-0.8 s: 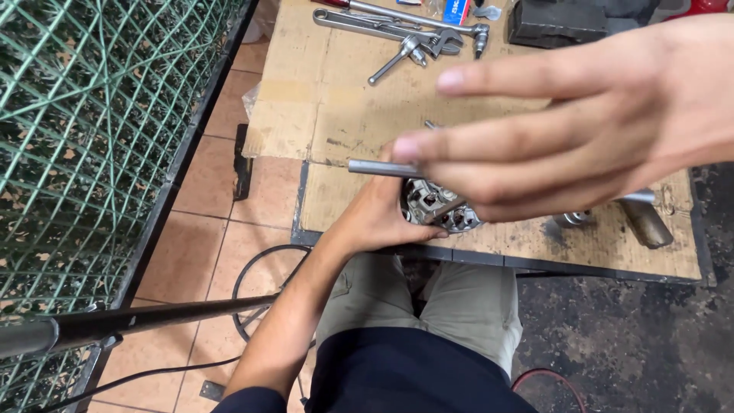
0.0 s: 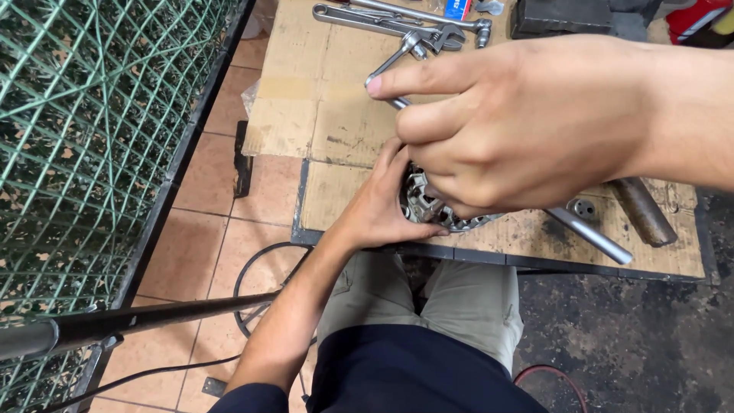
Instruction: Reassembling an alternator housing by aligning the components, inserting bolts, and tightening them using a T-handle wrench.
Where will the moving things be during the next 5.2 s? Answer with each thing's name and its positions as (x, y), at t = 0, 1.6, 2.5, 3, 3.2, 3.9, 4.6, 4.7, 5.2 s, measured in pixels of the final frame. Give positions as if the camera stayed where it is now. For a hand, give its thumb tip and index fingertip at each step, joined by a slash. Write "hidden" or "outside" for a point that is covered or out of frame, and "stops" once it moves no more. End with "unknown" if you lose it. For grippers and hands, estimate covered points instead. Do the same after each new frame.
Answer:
T-handle socket wrench: (539, 202) (537, 167) (601, 162) (582, 166) (617, 178) (593, 158) (576, 164) (585, 176) (564, 192)
left hand: (443, 232)/(424, 136) (441, 230)/(431, 130) (440, 232)/(439, 122) (441, 231)/(436, 125) stops
right hand: (450, 158)/(465, 143) (692, 170)/(680, 141) (615, 167)/(606, 139) (631, 163)/(551, 128) (650, 143)/(580, 144) (681, 122)/(591, 79) (632, 131)/(571, 117) (636, 162)/(563, 147) (613, 193)/(521, 154)

